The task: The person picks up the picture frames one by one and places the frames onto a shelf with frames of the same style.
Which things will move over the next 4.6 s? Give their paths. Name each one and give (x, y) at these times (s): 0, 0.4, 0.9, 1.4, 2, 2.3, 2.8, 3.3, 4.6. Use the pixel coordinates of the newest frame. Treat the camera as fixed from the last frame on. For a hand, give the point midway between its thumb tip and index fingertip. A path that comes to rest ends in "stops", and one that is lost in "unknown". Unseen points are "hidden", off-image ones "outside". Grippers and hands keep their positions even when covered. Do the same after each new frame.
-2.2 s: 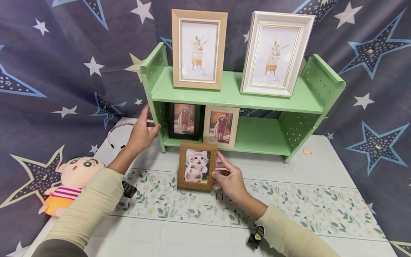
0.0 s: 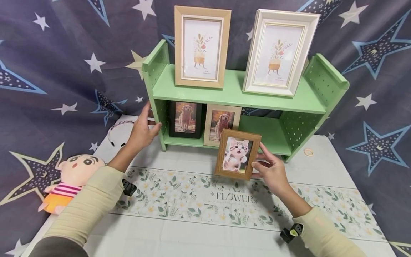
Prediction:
brown wooden frame with kitten photo: (237, 154) (245, 152) (256, 147) (261, 140) (262, 135) (261, 133) (261, 131) stops
right hand: (251, 151) (259, 149) (269, 144) (274, 138) (275, 133) (273, 130) (273, 128) stops

